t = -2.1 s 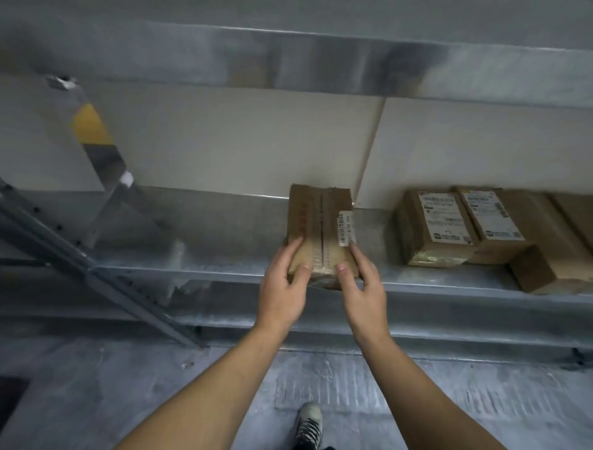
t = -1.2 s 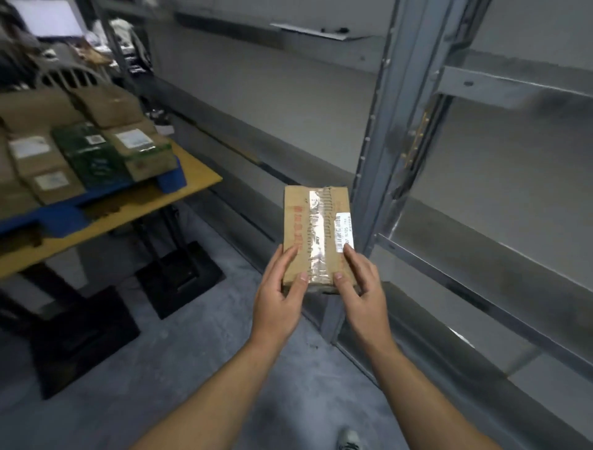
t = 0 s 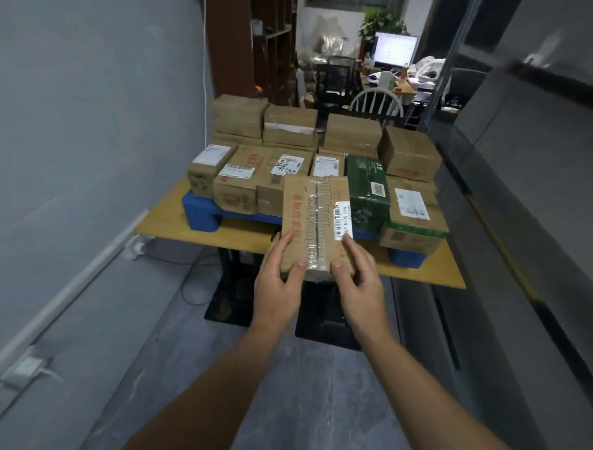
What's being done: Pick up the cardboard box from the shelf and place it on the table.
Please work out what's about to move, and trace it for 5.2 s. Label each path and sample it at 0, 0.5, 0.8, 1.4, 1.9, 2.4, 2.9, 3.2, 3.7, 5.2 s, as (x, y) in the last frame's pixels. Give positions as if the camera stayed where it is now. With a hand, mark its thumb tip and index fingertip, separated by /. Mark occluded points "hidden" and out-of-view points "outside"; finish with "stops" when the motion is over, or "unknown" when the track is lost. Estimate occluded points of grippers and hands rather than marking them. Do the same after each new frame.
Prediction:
taped cardboard box with red print: (316, 225) (233, 169) (217, 145) (222, 140) (221, 139) (220, 139) (218, 135) stops
left hand: (301, 258)/(297, 230) (212, 182)/(206, 163) (193, 151)/(190, 133) (201, 136)/(196, 123) (200, 134)/(195, 123) (198, 130)/(195, 122) (192, 123)/(189, 107) (199, 117)/(199, 99) (244, 139)/(251, 124) unknown
right hand: (335, 260)/(344, 233) (237, 185)/(245, 165) (216, 155)/(225, 139) (221, 141)/(229, 131) (216, 138)/(226, 128) (215, 141)/(226, 131) (216, 131)/(232, 123) (221, 125)/(232, 117) (261, 148)/(276, 143) unknown

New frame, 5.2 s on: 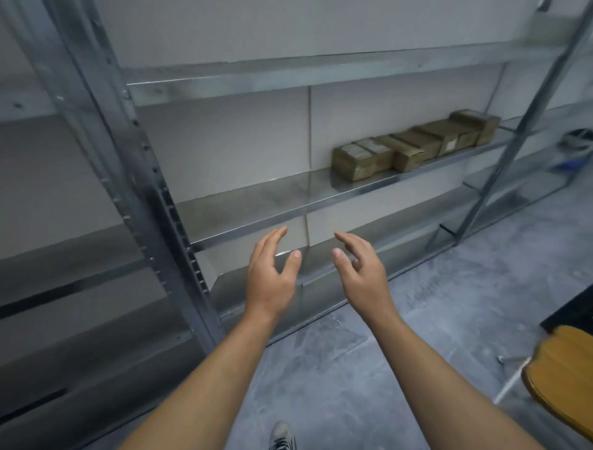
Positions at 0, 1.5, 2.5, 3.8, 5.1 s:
small cardboard box with white label: (353, 161) (367, 138) (364, 136) (169, 384) hidden
left hand: (295, 250)/(287, 227) (362, 157)/(354, 149) (356, 157)/(352, 145) (199, 404)/(171, 406) unknown
right hand: (336, 249)/(334, 232) (380, 149)/(378, 149) (364, 155)/(360, 145) (203, 367)/(155, 359) unknown

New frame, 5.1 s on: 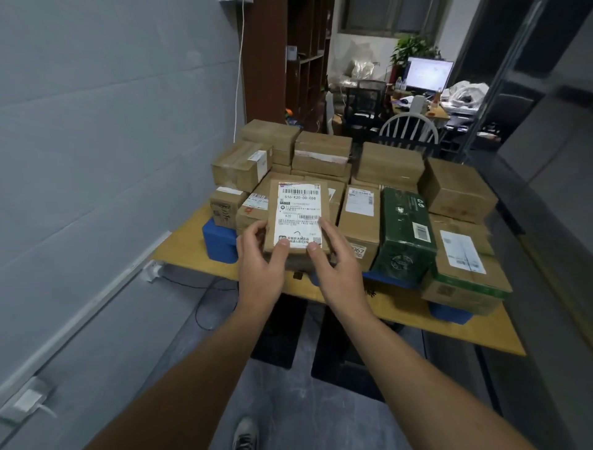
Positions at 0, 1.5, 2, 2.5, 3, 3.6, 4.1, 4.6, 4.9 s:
small cardboard box with white label: (298, 219) (281, 177) (281, 173) stops
left hand: (286, 235)/(269, 219) (263, 177)/(255, 165) (267, 175)/(259, 160) (252, 171)/(249, 155) (253, 193)/(257, 176) (409, 342)/(424, 306) unknown
right hand: (310, 242)/(319, 216) (284, 171)/(293, 162) (286, 168)/(297, 157) (277, 169)/(287, 158) (279, 195)/(293, 183) (461, 389)/(497, 374) unknown

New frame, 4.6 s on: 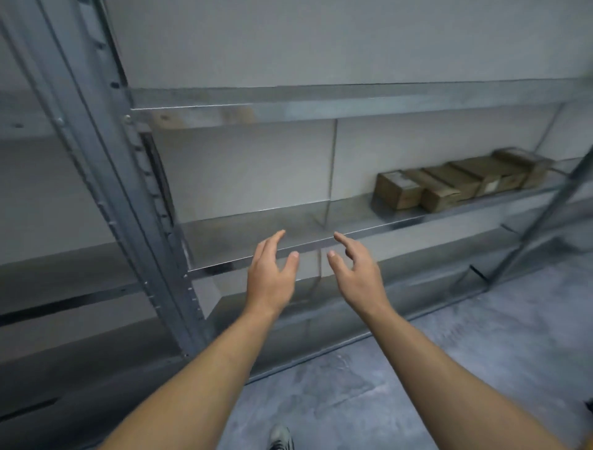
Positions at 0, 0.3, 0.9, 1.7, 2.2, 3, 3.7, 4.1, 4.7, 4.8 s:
small cardboard box with yellow-marked white label: (398, 189) (398, 189) (398, 189) (398, 189) (394, 188) (386, 179) (304, 219) (187, 307) outside outside
left hand: (294, 252)/(284, 230) (343, 219)/(335, 202) (386, 188)/(380, 175) (415, 183)/(405, 173) (401, 184)/(390, 175) (396, 181)/(389, 165) (325, 228)/(304, 219) (215, 325)/(177, 323) outside outside
right hand: (330, 252)/(333, 233) (375, 219)/(379, 205) (411, 187)/(415, 178) (433, 179)/(432, 177) (418, 178)/(414, 176) (406, 177)/(397, 171) (325, 221)/(310, 208) (218, 304)/(191, 287) outside outside

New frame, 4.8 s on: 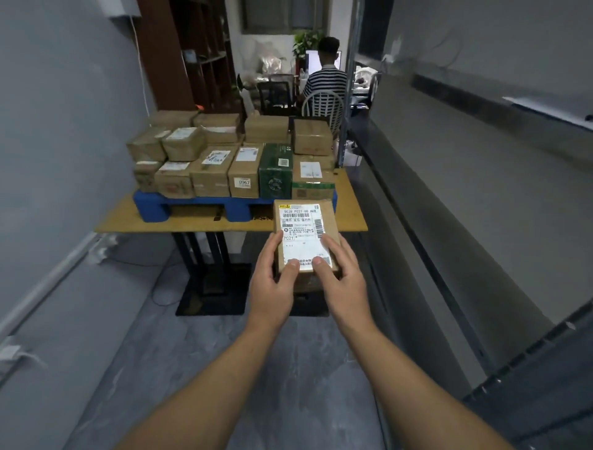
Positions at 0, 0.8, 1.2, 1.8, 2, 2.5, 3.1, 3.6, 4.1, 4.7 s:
small cardboard box with yellow-marked white label: (305, 238) (230, 167) (210, 147) (212, 140) (216, 140) (213, 138) (210, 134) (210, 137) (210, 137) hidden
left hand: (295, 259)/(282, 230) (221, 175)/(210, 160) (198, 150)/(191, 137) (202, 141)/(196, 134) (204, 141)/(199, 136) (200, 145)/(197, 135) (199, 141)/(196, 130) (213, 147)/(217, 137) (252, 175)/(265, 166) (318, 341)/(353, 329)
right hand: (316, 257)/(321, 233) (236, 174)/(237, 160) (212, 151)/(214, 140) (211, 141)/(217, 131) (215, 140)/(221, 132) (212, 138)/(219, 131) (215, 134)/(220, 126) (228, 149)/(237, 141) (268, 193)/(283, 184) (330, 392)/(375, 398)

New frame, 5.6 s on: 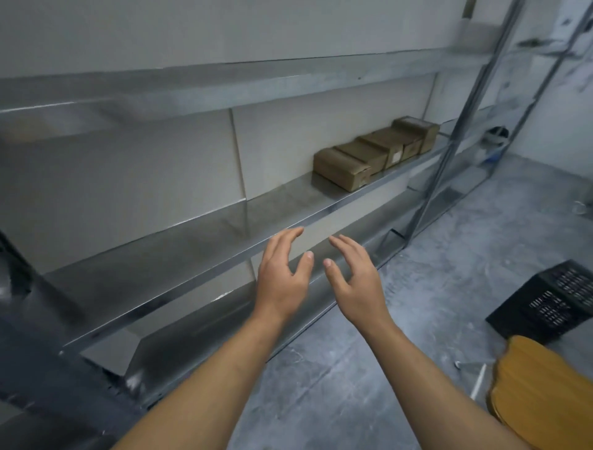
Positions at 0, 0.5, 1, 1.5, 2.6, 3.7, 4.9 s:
long plain taped cardboard box: (341, 169) (341, 169) (341, 169) (341, 169) (342, 168) (301, 221) outside
left hand: (308, 251)/(304, 229) (337, 195)/(334, 178) (376, 165)/(370, 152) (374, 164)/(367, 153) (358, 171)/(346, 167) (341, 236)/(335, 225) outside
right hand: (325, 259)/(327, 236) (353, 201)/(356, 186) (395, 165)/(393, 153) (390, 161)/(387, 152) (370, 168)/(364, 164) (350, 215)/(330, 203) outside

